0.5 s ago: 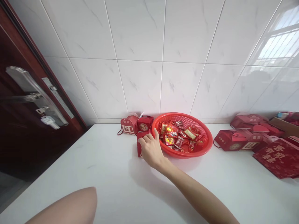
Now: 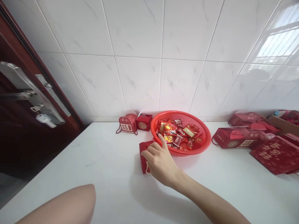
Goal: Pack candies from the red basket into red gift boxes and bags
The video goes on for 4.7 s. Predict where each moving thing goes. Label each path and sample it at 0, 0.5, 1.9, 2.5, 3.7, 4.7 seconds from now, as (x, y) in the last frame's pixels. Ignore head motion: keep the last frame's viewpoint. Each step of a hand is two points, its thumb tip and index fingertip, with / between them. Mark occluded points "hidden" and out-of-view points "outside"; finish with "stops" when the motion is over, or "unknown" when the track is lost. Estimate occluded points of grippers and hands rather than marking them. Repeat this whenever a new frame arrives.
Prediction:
red gift box with rope handle: (146, 156) (153, 160) (153, 170) (155, 170) (162, 174) (162, 174)
right hand: (151, 158)/(148, 163) (161, 155)/(156, 162) (165, 171)/(154, 166) (166, 176)/(151, 156) (187, 142)/(182, 137) (174, 128)/(173, 124)

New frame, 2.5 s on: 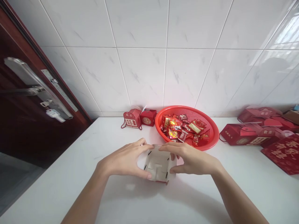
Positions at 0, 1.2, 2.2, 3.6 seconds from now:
red gift box with rope handle: (159, 165) (166, 169) stops
left hand: (152, 177)/(156, 151) (162, 144)/(161, 149) (178, 122)/(177, 121) (179, 128)/(178, 122)
right hand: (171, 171)/(156, 151) (192, 138)/(187, 132) (179, 124)/(178, 119) (184, 120)/(184, 119)

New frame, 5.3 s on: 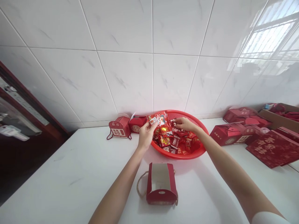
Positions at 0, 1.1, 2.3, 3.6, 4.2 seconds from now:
bunch of red wrapped candies: (157, 119) (161, 124) (163, 124) stops
left hand: (159, 122)/(159, 120) (162, 126)/(155, 117) stops

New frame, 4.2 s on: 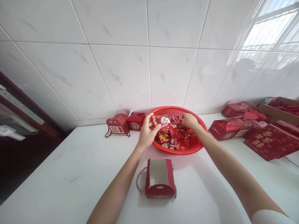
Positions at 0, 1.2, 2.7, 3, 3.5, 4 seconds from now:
right hand: (183, 122)/(181, 120) (177, 125)/(177, 124) (184, 141)/(178, 134) (183, 139)/(179, 133) (184, 133)/(179, 130) (180, 133)/(176, 129)

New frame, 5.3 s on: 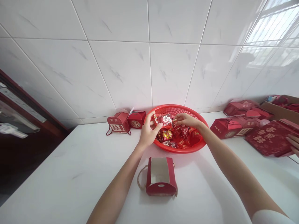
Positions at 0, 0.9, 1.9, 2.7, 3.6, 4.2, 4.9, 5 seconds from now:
bunch of red wrapped candies: (163, 120) (163, 121) (163, 120) (163, 120) (165, 123) (168, 125) stops
left hand: (162, 123)/(156, 112) (163, 124)/(157, 112) (163, 125)/(156, 113) (163, 125)/(154, 111) (165, 125)/(160, 119) (167, 130)/(162, 121) (169, 127)/(167, 122) (168, 127)/(166, 122)
right hand: (175, 125)/(174, 123) (180, 139)/(179, 135) (172, 115)/(174, 116) (167, 120)/(170, 116) (171, 123)/(174, 120) (173, 125)/(177, 121) (169, 130)/(173, 126) (170, 129)/(172, 126)

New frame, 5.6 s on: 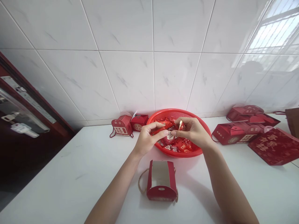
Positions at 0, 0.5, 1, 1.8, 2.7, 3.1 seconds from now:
red gift box with rope handle: (161, 181) (161, 181) (161, 181) (161, 181) (164, 185) (162, 191)
bunch of red wrapped candies: (169, 131) (169, 131) (169, 131) (169, 132) (166, 153) (160, 159)
left hand: (170, 131)/(167, 129) (168, 129)/(166, 130) (166, 128)/(167, 129) (166, 127)/(165, 126) (157, 171)/(158, 178) (148, 173)/(155, 172)
right hand: (170, 134)/(174, 130) (171, 134)/(173, 129) (171, 134)/(173, 128) (171, 135)/(173, 130) (171, 152)/(173, 146) (164, 159)/(167, 153)

